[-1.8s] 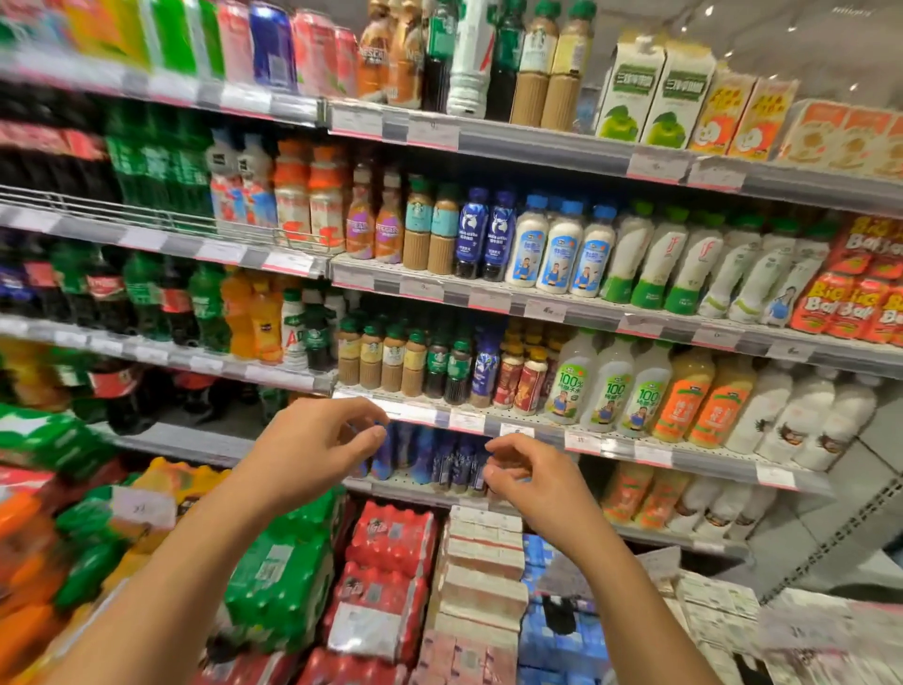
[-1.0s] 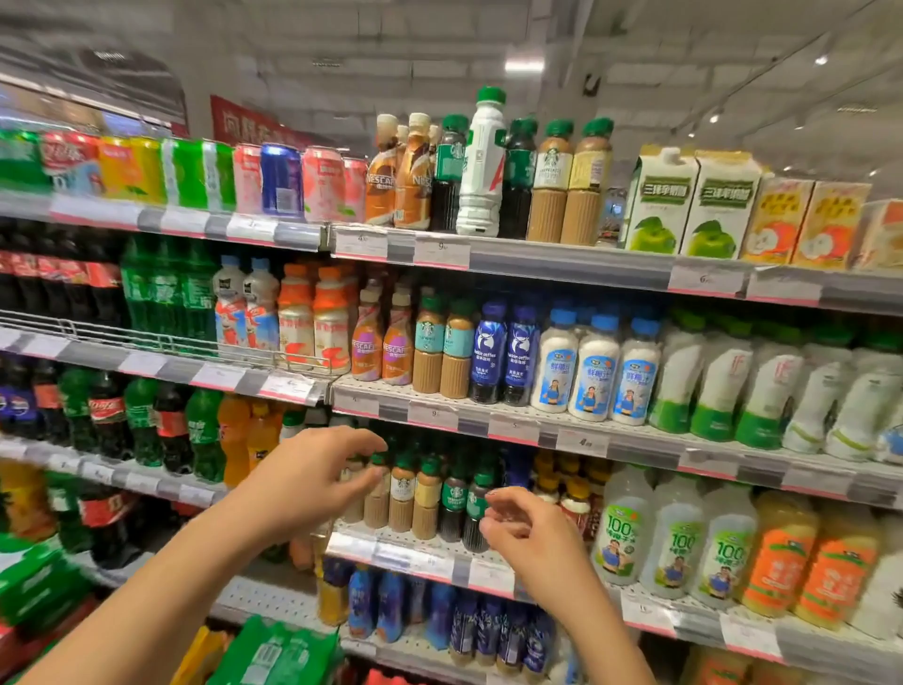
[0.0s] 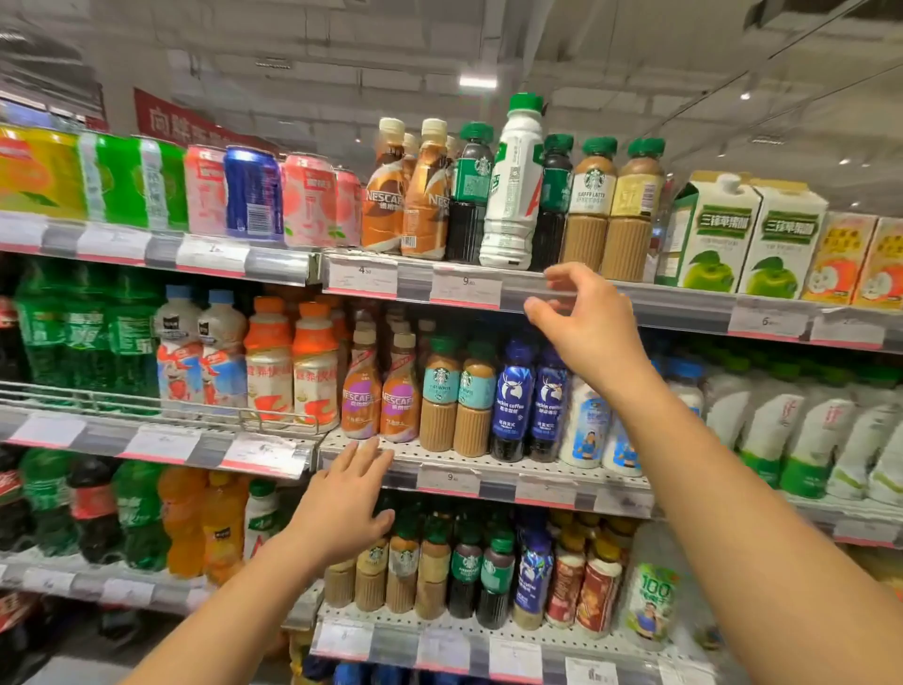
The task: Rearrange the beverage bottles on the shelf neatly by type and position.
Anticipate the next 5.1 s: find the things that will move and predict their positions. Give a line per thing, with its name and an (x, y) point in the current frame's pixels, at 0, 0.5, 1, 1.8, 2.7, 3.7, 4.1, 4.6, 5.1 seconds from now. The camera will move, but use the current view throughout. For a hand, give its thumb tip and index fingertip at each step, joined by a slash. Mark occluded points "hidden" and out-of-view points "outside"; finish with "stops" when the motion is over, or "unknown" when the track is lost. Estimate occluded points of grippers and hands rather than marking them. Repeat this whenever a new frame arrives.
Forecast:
white AD calcium milk bottle with green cap: (514, 182) (509, 188) (499, 194) (487, 262) (334, 603) (113, 582) (203, 554) (287, 534) (292, 531)
dark Starbucks Americano bottle: hidden hidden hidden hidden hidden (277, 543) (294, 549) (345, 570) (345, 565)
left hand: (398, 506)/(392, 439) (353, 495)/(382, 446) (359, 508)/(380, 452) (379, 505)/(388, 462) (358, 624)/(340, 550) (152, 586)/(138, 533) (227, 570)/(219, 524) (302, 536)/(283, 526) (298, 526)/(289, 525)
right hand: (527, 303)/(541, 281) (478, 225)/(536, 217) (471, 230)/(526, 217) (449, 329)/(501, 302) outside/(362, 624) (283, 529)/(301, 510) (321, 550)/(334, 522) (371, 582)/(382, 553) (371, 577)/(380, 550)

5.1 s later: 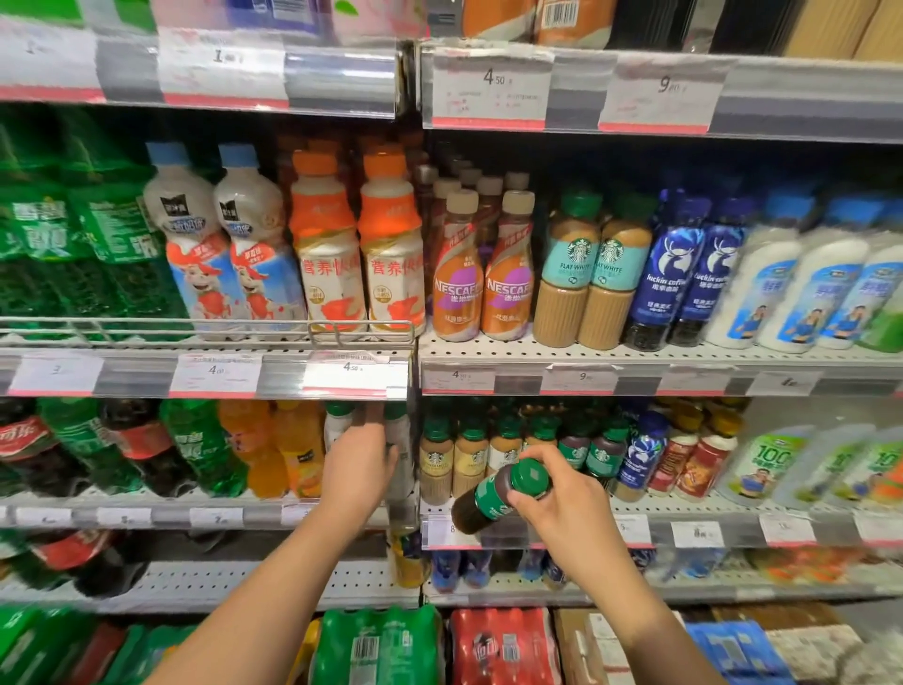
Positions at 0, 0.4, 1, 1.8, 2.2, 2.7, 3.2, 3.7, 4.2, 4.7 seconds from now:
dark Starbucks Americano bottle: (499, 496) (490, 495) (512, 502) (558, 467) (636, 379) (784, 166) outside outside outside outside
left hand: (397, 442)/(388, 444) (372, 456)/(382, 423) (356, 462)/(396, 402) (494, 455)/(509, 401) (586, 243)/(592, 143) (620, 152)/(599, 73) (630, 138)/(605, 75) (630, 138)/(604, 70) (627, 143)/(606, 79) (630, 143)/(608, 68)
right hand: (509, 494)/(517, 466) (500, 491)/(506, 458) (520, 499)/(526, 468) (560, 430)/(566, 392) (646, 312)/(636, 270) (851, 21)/outside outside outside outside outside/(775, 23)

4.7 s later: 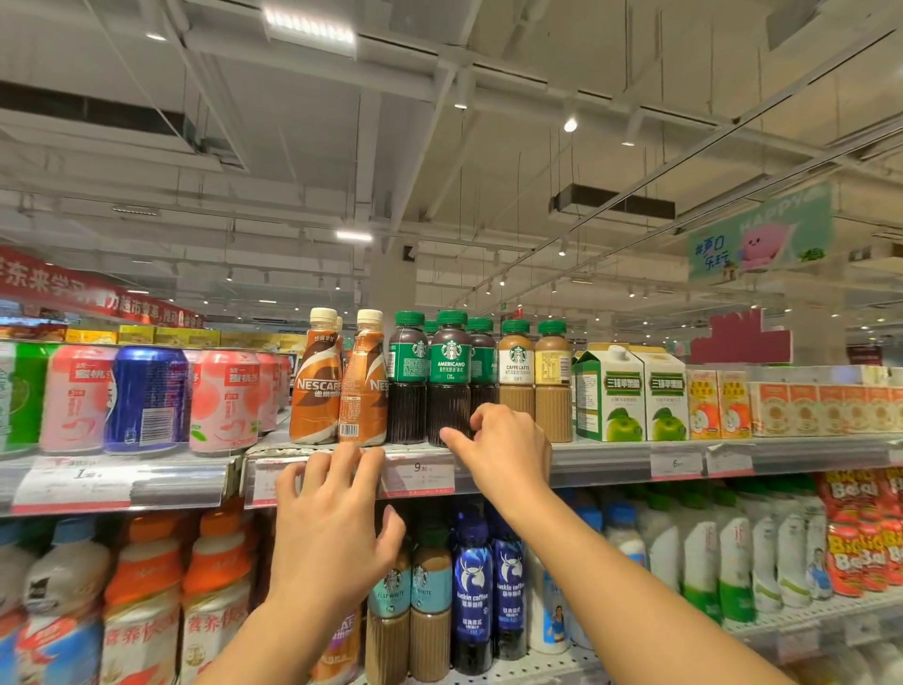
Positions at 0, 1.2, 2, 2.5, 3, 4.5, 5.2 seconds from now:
Starbucks latte bottle with white label: (516, 370) (516, 370) (532, 380) (586, 446) (568, 615) outside outside
left hand: (392, 512)/(375, 464) (394, 515)/(376, 468) (404, 509)/(379, 463) (412, 515)/(387, 462) (394, 671)/(391, 657) outside outside
right hand: (444, 423)/(474, 430) (490, 384)/(501, 395) (511, 341)/(533, 314) (556, 393)/(565, 360) (527, 539)/(545, 504) outside outside

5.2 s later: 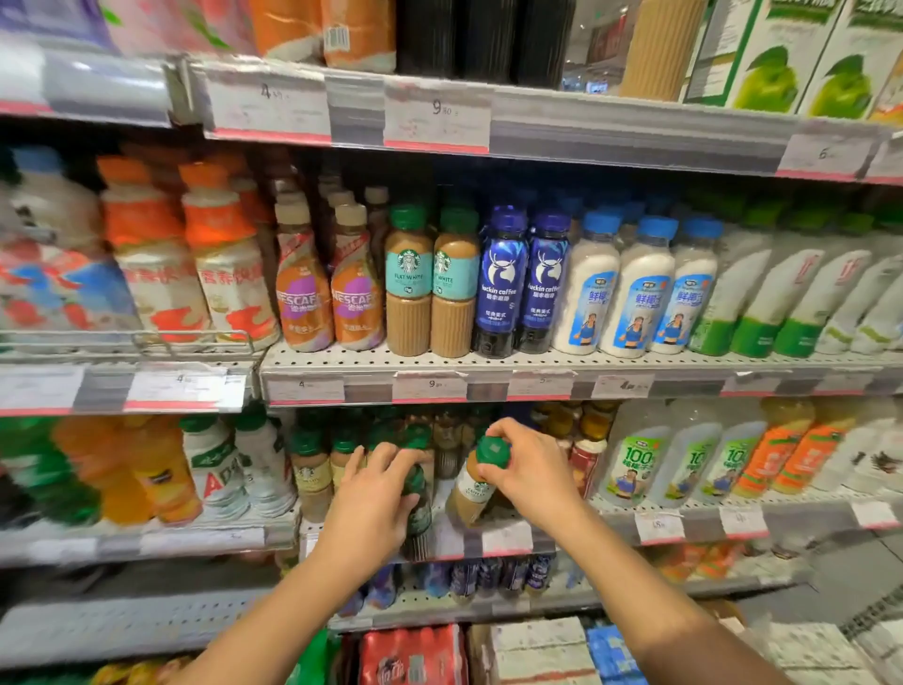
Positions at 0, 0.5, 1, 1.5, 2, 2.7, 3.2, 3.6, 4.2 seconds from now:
Starbucks latte bottle with white label: (477, 480) (442, 475) (441, 478) (443, 477) (450, 468) (450, 468) hidden hidden hidden
dark Starbucks Americano bottle: (415, 508) (357, 536) (365, 541) (376, 548) (386, 524) (498, 439) (642, 149) outside outside
left hand: (409, 501)/(425, 460) (358, 517)/(364, 470) (364, 529)/(371, 481) (379, 529)/(384, 481) (397, 498)/(396, 446) (496, 353)/(492, 306) (509, 190)/(511, 100) (507, 187)/(498, 117) (511, 191)/(498, 116)
right hand: (476, 468)/(487, 439) (446, 450)/(460, 432) (443, 448)/(460, 440) (446, 446)/(460, 441) (419, 504)/(416, 479) (478, 442)/(502, 387) (654, 98)/(678, 79) outside outside

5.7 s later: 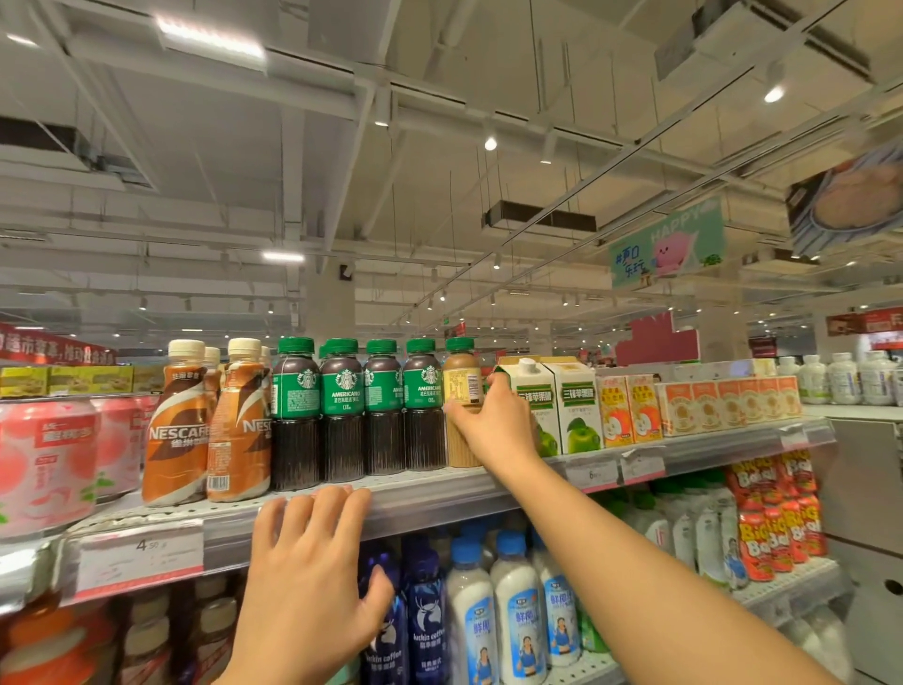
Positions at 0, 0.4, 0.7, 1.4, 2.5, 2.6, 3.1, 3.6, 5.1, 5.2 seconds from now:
Starbucks coffee bottle with yellow label: (463, 401) (489, 401) (543, 486) outside outside outside outside outside outside outside
left hand: (379, 583)/(359, 516) (384, 578)/(363, 510) (390, 594)/(375, 515) outside outside outside outside outside outside outside
right hand: (447, 402)/(480, 391) (463, 417)/(484, 415) (498, 498)/(517, 478) outside outside outside outside outside outside outside

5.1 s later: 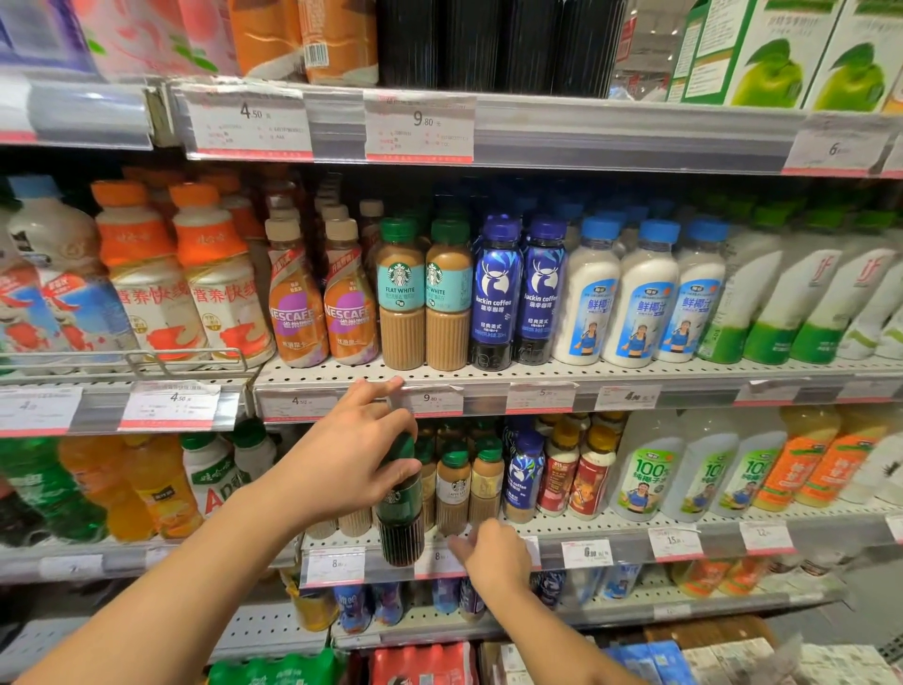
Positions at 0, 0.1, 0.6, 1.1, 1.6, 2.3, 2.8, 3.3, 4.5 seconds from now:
dark Starbucks Americano bottle: (399, 503) (399, 504) (397, 508) (425, 513) (571, 388) outside outside outside outside
left hand: (424, 464)/(412, 434) (423, 464)/(412, 434) (423, 461)/(408, 435) (448, 455)/(436, 430) (499, 283)/(509, 220) (482, 238)/(482, 154) (481, 245)/(482, 157) (490, 240)/(486, 165) (500, 338)/(493, 299)
right hand: (451, 537)/(474, 550) (449, 526)/(470, 544) (457, 532)/(458, 543) (393, 548)/(434, 472) (516, 412)/(563, 357) outside (602, 39)/(683, 28) (649, 24)/(697, 19) (612, 377)/(613, 337)

